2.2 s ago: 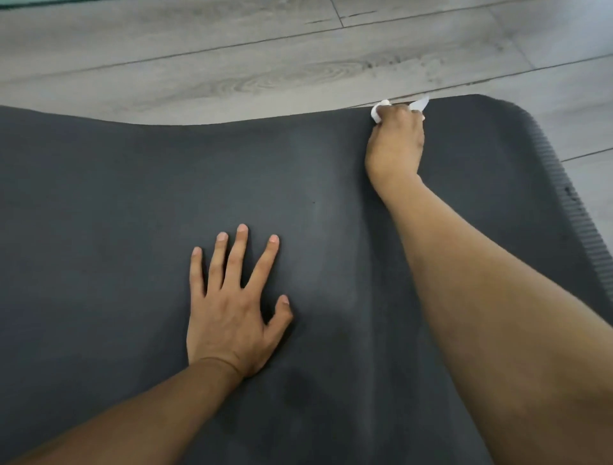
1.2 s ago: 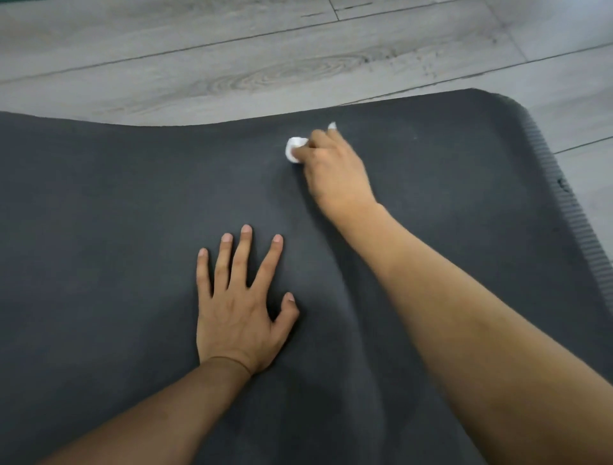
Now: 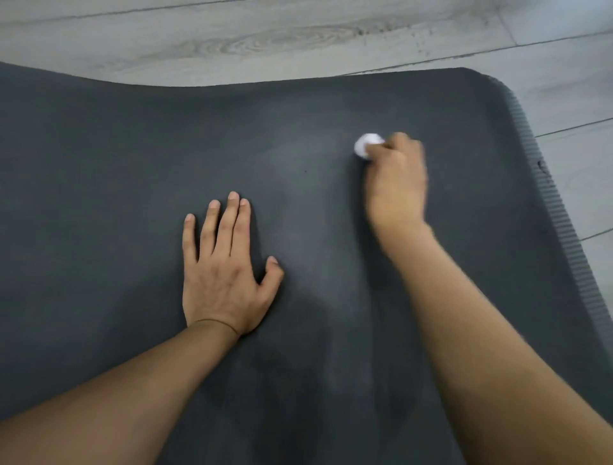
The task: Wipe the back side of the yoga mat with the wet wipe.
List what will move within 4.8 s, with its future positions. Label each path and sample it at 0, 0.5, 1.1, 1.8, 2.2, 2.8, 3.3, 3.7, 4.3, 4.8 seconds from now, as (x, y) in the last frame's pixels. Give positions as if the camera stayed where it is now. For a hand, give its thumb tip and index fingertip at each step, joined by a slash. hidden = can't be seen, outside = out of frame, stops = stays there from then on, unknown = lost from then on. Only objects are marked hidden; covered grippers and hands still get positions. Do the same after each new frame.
crumpled white wet wipe: (373, 146) (319, 170) (413, 178) (301, 187) (193, 245) (224, 271) (327, 268) (305, 282) (341, 255) (360, 230)
left hand: (268, 256)/(236, 203) (267, 255)/(236, 204) (227, 399)/(214, 340) (225, 394)/(212, 333) stops
right hand: (382, 168)/(369, 159) (339, 183)/(332, 183) (419, 196)/(404, 182) (319, 207)/(305, 198) (216, 270)/(203, 258) (246, 292)/(228, 279) (331, 279)/(327, 259) (315, 283)/(305, 265) (354, 270)/(342, 259) (367, 240)/(350, 228)

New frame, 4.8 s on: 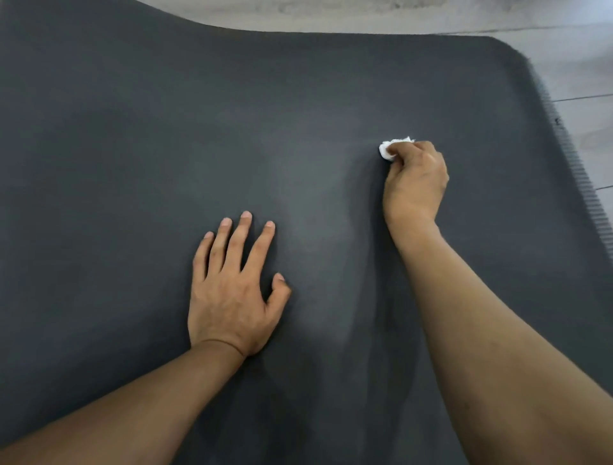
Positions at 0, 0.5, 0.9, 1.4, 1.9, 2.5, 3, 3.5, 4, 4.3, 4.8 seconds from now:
crumpled white wet wipe: (396, 149) (307, 156) (404, 151) (402, 145) (392, 146) (328, 184) (450, 190) (377, 190) (436, 204) (238, 246) (247, 272)
left hand: (273, 273)/(262, 226) (272, 273)/(262, 226) (273, 272)/(262, 226) (273, 273)/(262, 226) (273, 273)/(262, 226) (273, 273)/(257, 226) (234, 361)/(222, 307) (227, 382)/(217, 319) stops
right hand: (402, 157)/(386, 148) (326, 173)/(308, 167) (416, 170)/(401, 158) (403, 161)/(390, 153) (411, 154)/(398, 152) (342, 199)/(335, 193) (450, 206)/(443, 193) (380, 209)/(368, 198) (445, 229)/(422, 218) (258, 266)/(241, 260) (260, 305)/(244, 295)

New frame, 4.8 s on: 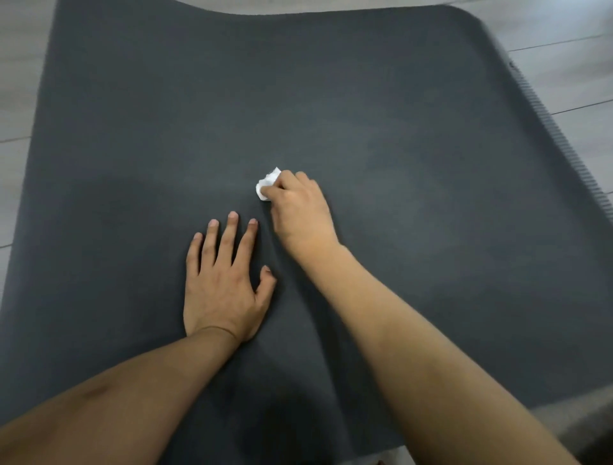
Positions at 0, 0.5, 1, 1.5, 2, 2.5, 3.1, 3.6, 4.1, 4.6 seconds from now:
crumpled white wet wipe: (268, 183) (319, 191) (378, 196) (445, 206) (480, 234) (371, 266) (376, 309) (300, 373) (329, 391) (462, 365)
left hand: (262, 265)/(247, 223) (262, 265)/(247, 223) (262, 265)/(247, 223) (261, 266)/(248, 222) (256, 324)/(254, 291) (253, 443)/(256, 306) (260, 451)/(262, 306) stops
right hand: (281, 211)/(268, 204) (329, 213)/(318, 204) (382, 222)/(368, 209) (446, 229)/(429, 216) (489, 258)/(468, 245) (380, 293)/(368, 278) (386, 338)/(373, 326) (313, 405)/(300, 406) (344, 422)/(340, 403) (463, 380)/(464, 367)

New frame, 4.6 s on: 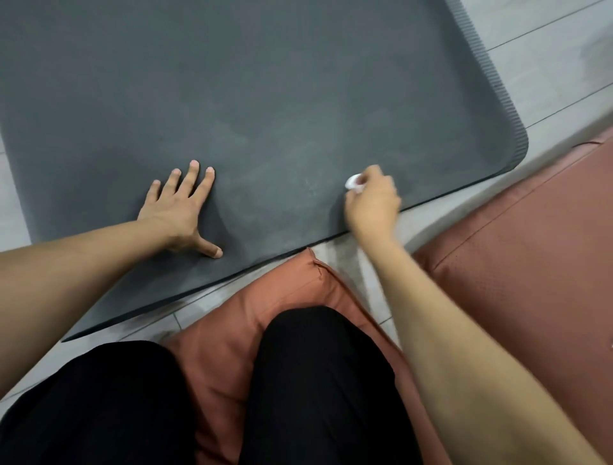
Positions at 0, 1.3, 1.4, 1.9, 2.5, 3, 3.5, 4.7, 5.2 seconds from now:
crumpled white wet wipe: (356, 183) (163, 36) (157, 15) outside outside outside outside outside outside
left hand: (228, 256)/(211, 163) (63, 4)/outside outside (67, 20)/outside (68, 25)/outside (69, 25)/outside (68, 26)/outside (59, 19)/outside (51, 57)/(30, 27)
right hand: (357, 192)/(359, 185) (177, 48)/(170, 46) (169, 24)/(162, 23) outside outside outside outside outside outside

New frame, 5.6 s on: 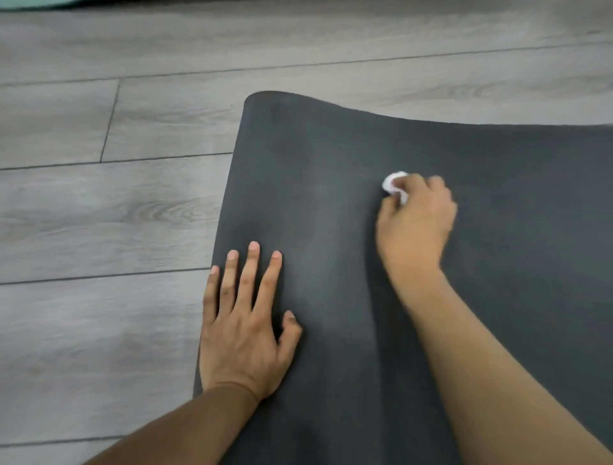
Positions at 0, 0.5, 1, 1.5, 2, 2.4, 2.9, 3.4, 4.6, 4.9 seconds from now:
crumpled white wet wipe: (396, 186) (492, 205) (482, 240) (514, 251) (511, 252) (492, 248) (473, 274) (319, 290) (262, 355) (469, 384)
left hand: (284, 313)/(272, 256) (282, 311)/(268, 253) (284, 307)/(270, 253) (288, 303)/(274, 249) (276, 371)/(275, 296) (280, 378)/(278, 295) (281, 371)/(275, 292) (282, 371)/(275, 291) outside/(244, 347) outside/(248, 345)
right hand: (400, 200)/(398, 189) (504, 218)/(492, 204) (486, 264)/(476, 249) (521, 267)/(514, 255) (523, 271)/(515, 257) (495, 264)/(488, 253) (483, 302)/(468, 285) (341, 314)/(331, 301) (278, 378)/(272, 362) (489, 409)/(482, 391)

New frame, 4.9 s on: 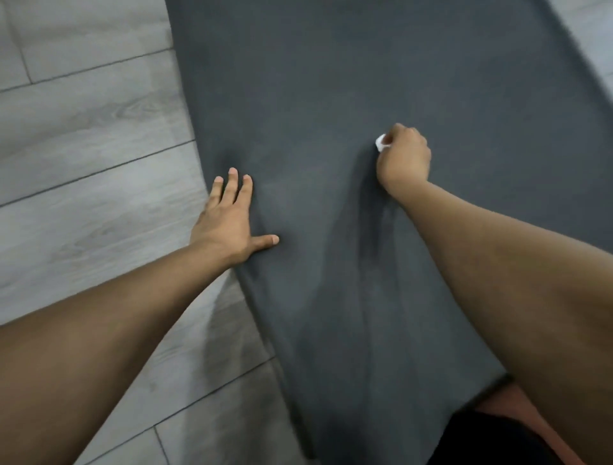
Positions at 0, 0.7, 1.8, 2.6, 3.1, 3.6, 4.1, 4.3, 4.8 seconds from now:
crumpled white wet wipe: (383, 143) (371, 176) (441, 210) (418, 254) (458, 262) (467, 291) (419, 333) (482, 308) (324, 313)
left hand: (281, 236)/(244, 171) (281, 234)/(244, 170) (307, 293)/(274, 226) (337, 336)/(294, 266) (335, 352)/(296, 267) (338, 348)/(299, 267) (334, 345)/(293, 266) (335, 342)/(293, 265) (277, 250)/(275, 232)
right hand: (396, 147)/(391, 146) (380, 186)/(368, 183) (456, 221)/(444, 216) (426, 270)/(413, 259) (478, 274)/(465, 264) (485, 300)/(474, 289) (431, 335)/(426, 319) (497, 321)/(492, 307) (328, 323)/(325, 319)

